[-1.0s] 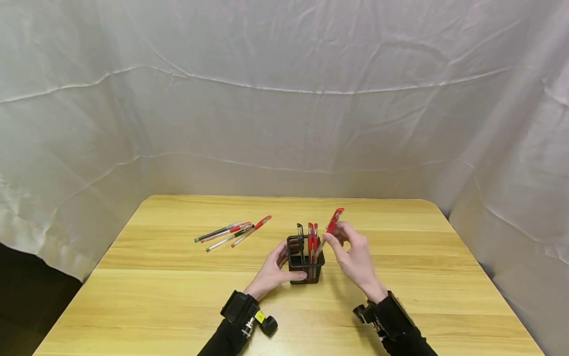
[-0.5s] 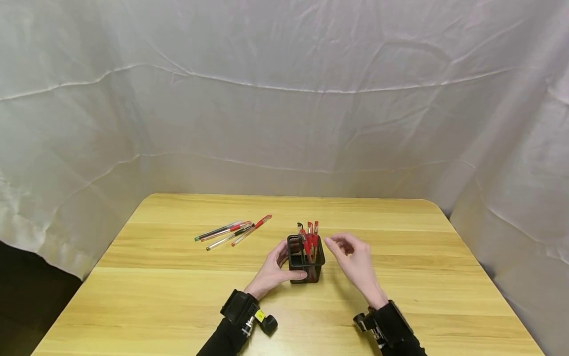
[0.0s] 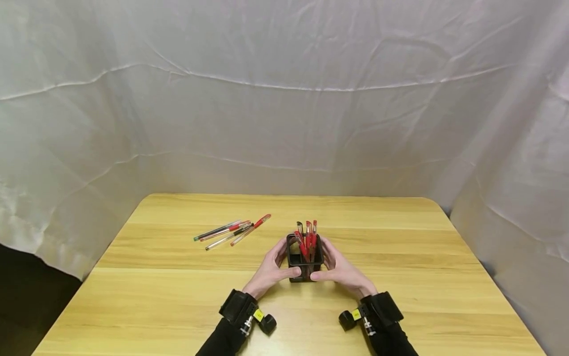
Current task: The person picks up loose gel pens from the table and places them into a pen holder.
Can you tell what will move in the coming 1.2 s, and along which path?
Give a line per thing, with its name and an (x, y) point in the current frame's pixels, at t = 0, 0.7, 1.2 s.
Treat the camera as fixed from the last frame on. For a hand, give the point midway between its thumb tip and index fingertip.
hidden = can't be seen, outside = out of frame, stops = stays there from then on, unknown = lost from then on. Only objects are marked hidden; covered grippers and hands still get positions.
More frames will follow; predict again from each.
left hand: (300, 250) (293, 244) (273, 231)

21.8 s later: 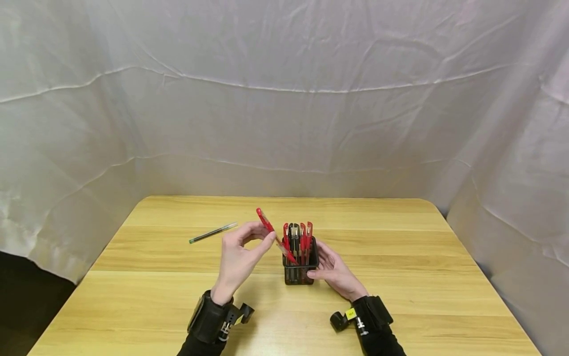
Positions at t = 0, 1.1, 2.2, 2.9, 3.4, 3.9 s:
red gel pen: (273, 233) (291, 255) stops
green pen with translucent cap: (213, 232) (213, 232) (213, 232) (215, 235) (216, 249) (218, 253)
left hand: (275, 234) (258, 239) (215, 243) (214, 244) (215, 250) (216, 258)

